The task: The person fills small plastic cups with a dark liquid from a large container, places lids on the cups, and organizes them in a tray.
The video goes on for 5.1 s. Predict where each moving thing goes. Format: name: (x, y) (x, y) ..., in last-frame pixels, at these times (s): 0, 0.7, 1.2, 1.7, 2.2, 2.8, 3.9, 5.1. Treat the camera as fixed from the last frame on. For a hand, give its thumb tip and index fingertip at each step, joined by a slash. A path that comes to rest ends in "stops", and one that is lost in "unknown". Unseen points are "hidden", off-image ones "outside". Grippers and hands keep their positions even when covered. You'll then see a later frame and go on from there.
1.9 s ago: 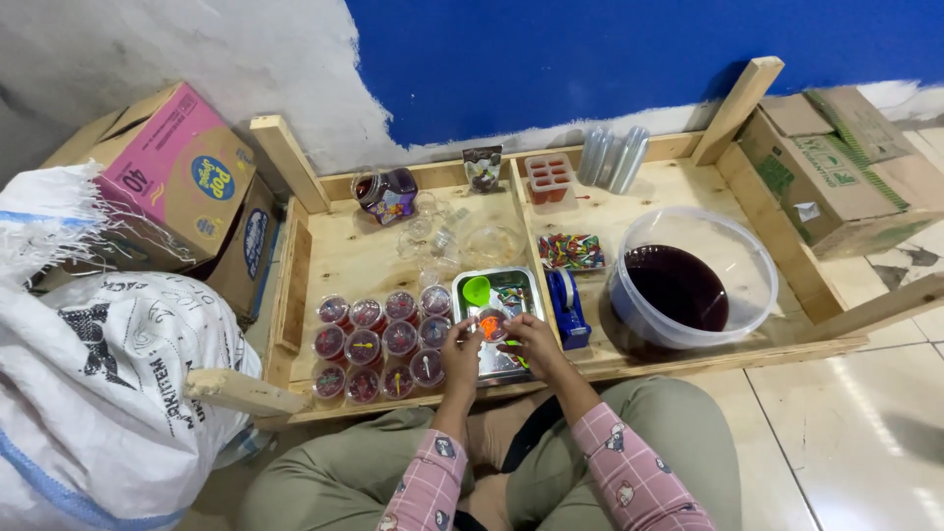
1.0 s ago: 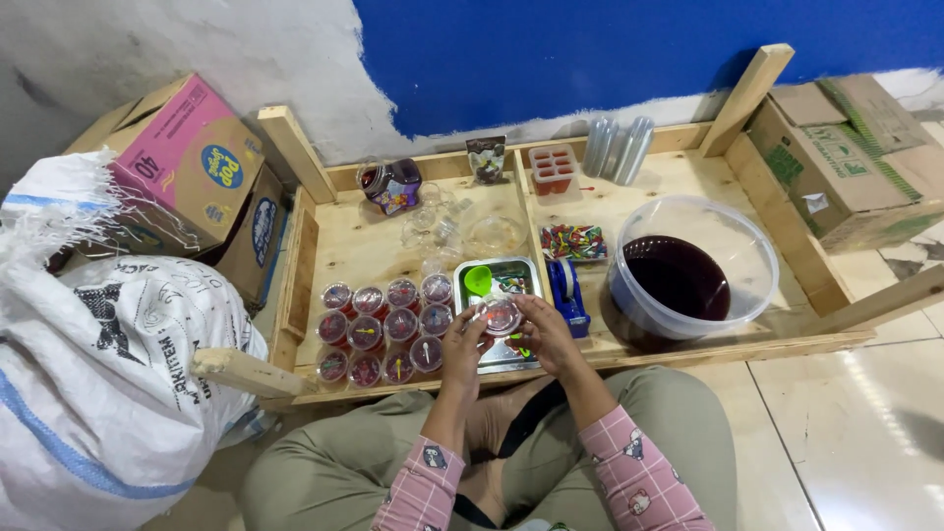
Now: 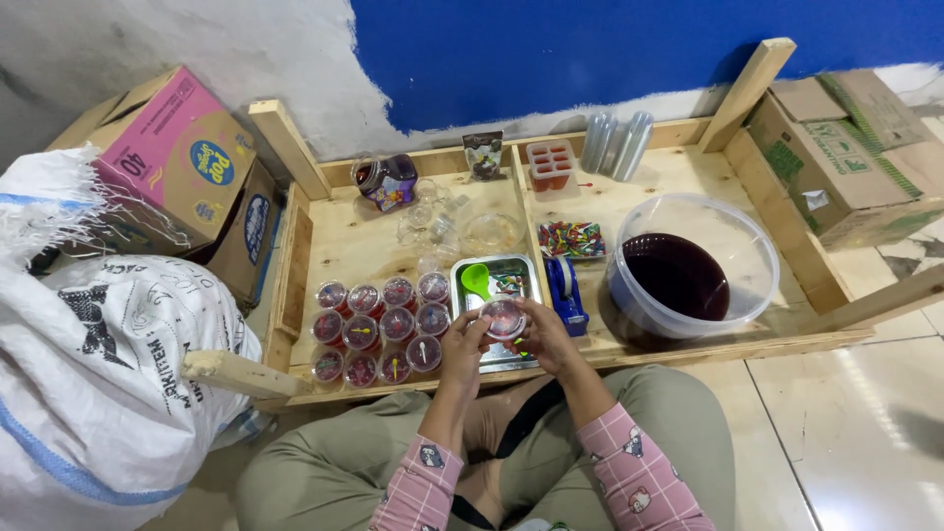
small lidded cup of red liquid: (503, 320) (509, 329) (506, 333) (506, 335) (503, 339) (505, 342) (498, 317) (501, 310)
left hand: (487, 318)/(483, 312) (494, 322)/(491, 316) (495, 300)/(496, 318) (493, 303)/(493, 319) (497, 308)/(494, 322) (505, 313)/(500, 326) (470, 290)/(480, 312) (478, 291)/(496, 311)
right hand: (517, 299)/(506, 302) (514, 298)/(509, 314) (504, 303)/(504, 312) (507, 304)/(503, 314) (506, 306)/(493, 325) (504, 309)/(497, 327) (514, 302)/(508, 314) (518, 297)/(506, 305)

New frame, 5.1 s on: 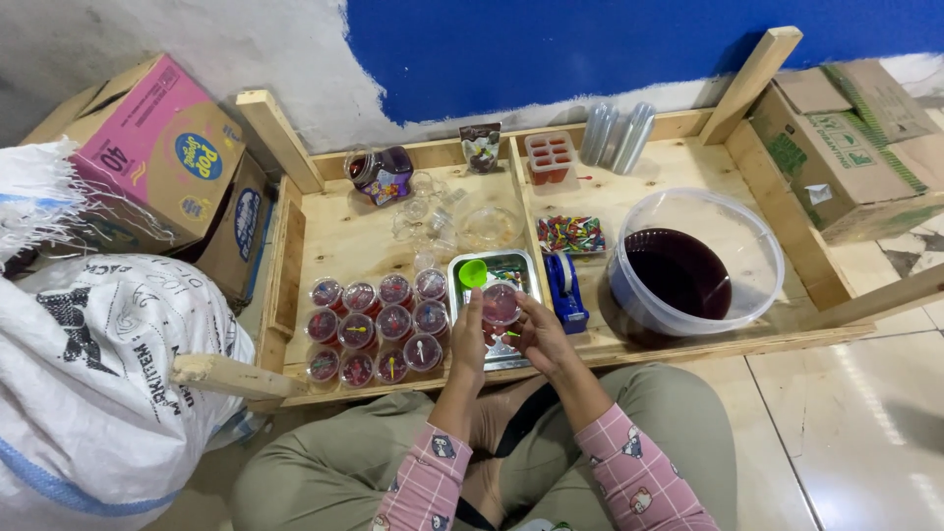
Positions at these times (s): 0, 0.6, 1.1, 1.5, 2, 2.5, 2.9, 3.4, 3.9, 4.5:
small lidded cup of red liquid: (500, 305) (499, 307) (494, 303) (498, 306) (494, 314) (496, 319) (488, 321) (489, 335) (482, 324) (482, 324)
left hand: (477, 286)/(495, 306) (483, 294)/(493, 317) (478, 294)/(493, 317) (479, 294)/(492, 318) (476, 288)/(489, 311) (479, 295)/(489, 312) (467, 311)/(478, 321) (481, 322)/(478, 327) (495, 326)/(469, 316) (518, 357)/(518, 349)
right hand: (518, 292)/(505, 300) (517, 292)/(504, 305) (498, 311)/(501, 309) (499, 312)/(501, 310) (519, 289)/(496, 307) (516, 295)/(498, 308) (500, 302)/(501, 319) (498, 328)/(496, 328) (507, 327)/(506, 306) (524, 331)/(527, 327)

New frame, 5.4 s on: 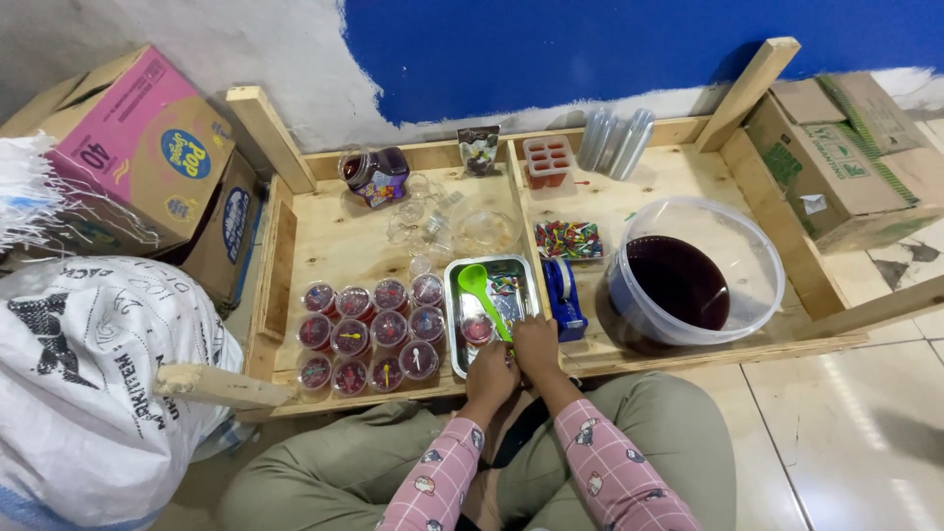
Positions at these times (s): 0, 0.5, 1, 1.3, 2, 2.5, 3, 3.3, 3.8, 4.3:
left hand: (512, 362)/(510, 352) (488, 340)/(482, 322) (481, 335)/(481, 327) (475, 336)/(471, 318) (483, 344)/(469, 303) (485, 348)/(470, 307) (509, 345)/(513, 323) (565, 329)/(568, 315) (595, 316)/(596, 311) (590, 314)/(589, 310)
right hand: (518, 329)/(519, 331) (490, 323)/(493, 327) (486, 329)/(489, 324) (490, 332)/(490, 327) (487, 334)/(486, 327) (489, 333)/(489, 327) (584, 317)/(583, 311) (596, 334)/(598, 328) (587, 315)/(590, 315) (585, 314)/(587, 320)

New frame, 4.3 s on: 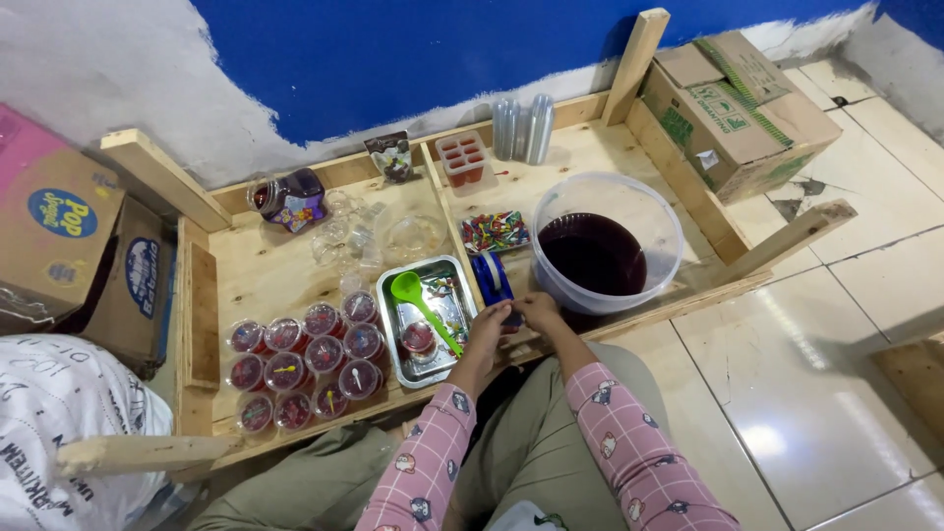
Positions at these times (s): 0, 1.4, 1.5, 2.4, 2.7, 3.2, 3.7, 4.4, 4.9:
left hand: (508, 307)/(509, 303) (511, 333)/(515, 322) (510, 334)/(513, 322) (491, 332)/(484, 314) (463, 330)/(456, 322) (427, 338)/(429, 341) (420, 349)/(418, 350) (421, 359)/(404, 337) (426, 363)/(406, 338)
right hand: (512, 306)/(516, 311) (512, 317)/(525, 322) (515, 316)/(526, 322) (499, 310)/(503, 312) (459, 320)/(459, 316) (432, 326)/(434, 326) (426, 338)/(428, 335) (420, 333)/(420, 333) (412, 336)/(418, 337)

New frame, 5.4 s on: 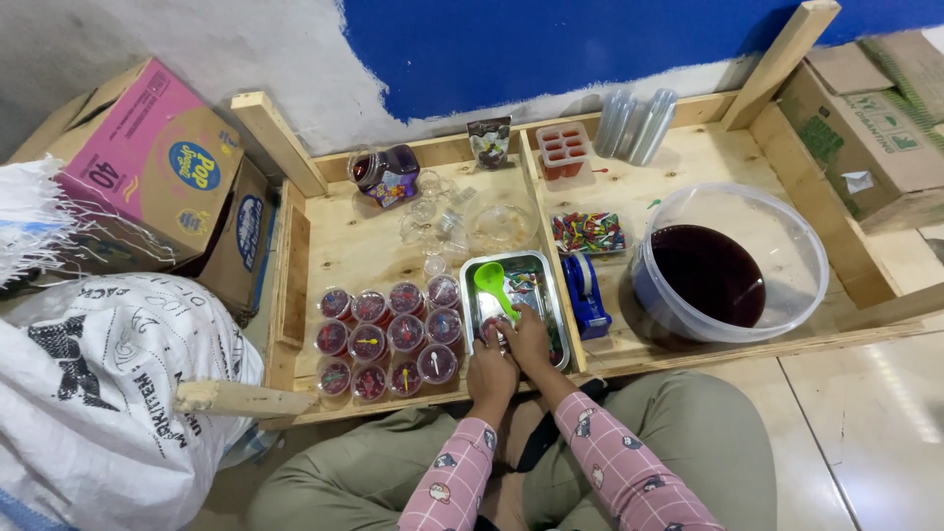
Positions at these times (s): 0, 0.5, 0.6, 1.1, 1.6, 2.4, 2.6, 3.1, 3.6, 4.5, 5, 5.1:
small lidded cup of red liquid: (499, 330) (498, 327) (498, 324) (433, 341) (402, 369) stops
empty clear plastic cup: hidden hidden hidden hidden hidden hidden hidden hidden (429, 263) (460, 231) (528, 303) (524, 303)
left hand: (506, 357)/(492, 331) (503, 350)/(493, 322) (503, 349)/(488, 315) (418, 356)/(404, 335) (390, 380)/(382, 363) (390, 382)/(385, 368) (391, 381)/(385, 369) (374, 365)/(368, 353) (423, 269)/(421, 250) (462, 248)/(466, 245) (537, 331)/(523, 299) (545, 336)/(503, 295)
right hand: (498, 324)/(512, 309) (507, 318)/(508, 308) (509, 314)/(509, 304) (450, 335)/(450, 333) (409, 359)/(418, 359) (406, 366)/(417, 362) (406, 366)/(414, 358) (417, 350)/(420, 346) (482, 275)/(479, 269) (475, 248)/(478, 235) (536, 297)/(541, 295) (537, 304)/(545, 301)

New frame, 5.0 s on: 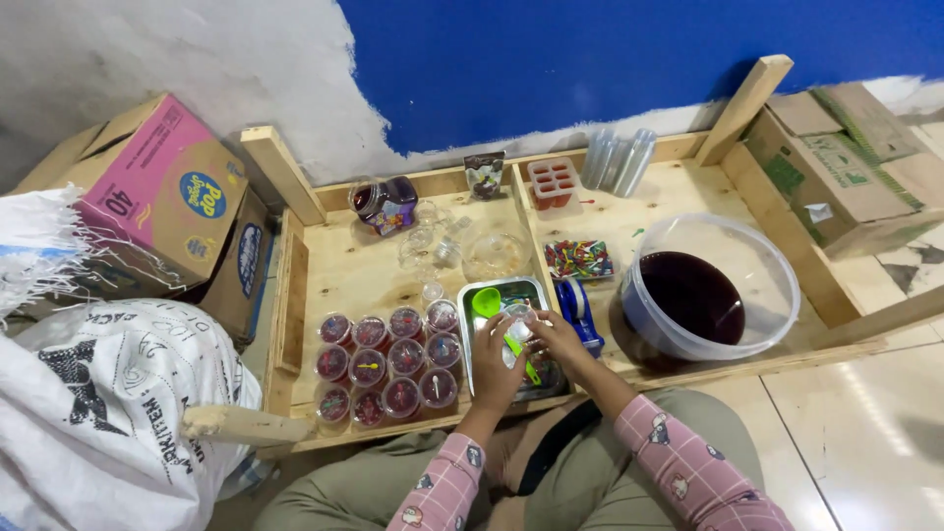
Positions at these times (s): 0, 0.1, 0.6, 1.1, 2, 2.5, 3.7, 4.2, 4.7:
green plastic ladle: (506, 336) (506, 336) (506, 336) (498, 329) (544, 311) (712, 301) (703, 309) (697, 281) (695, 304)
empty clear plastic cup: (518, 324) (514, 325) (500, 356) (493, 362) (494, 366) (542, 345) (568, 341) stops
left hand: (528, 351)/(514, 319) (535, 356)/(494, 316) (522, 359)/(490, 340) (516, 357)/(480, 347) (515, 359)/(479, 349) (567, 346)/(529, 332) (594, 350)/(558, 324) (591, 353)/(555, 324) (588, 355)/(553, 328)
right hand: (525, 318)/(530, 317) (527, 325)/(534, 323) (517, 328)/(516, 340) (515, 367)/(525, 359) (566, 335)/(570, 332) (749, 297)/(747, 303) (680, 292)/(696, 297) (686, 288)/(687, 277) (683, 284)/(684, 290)

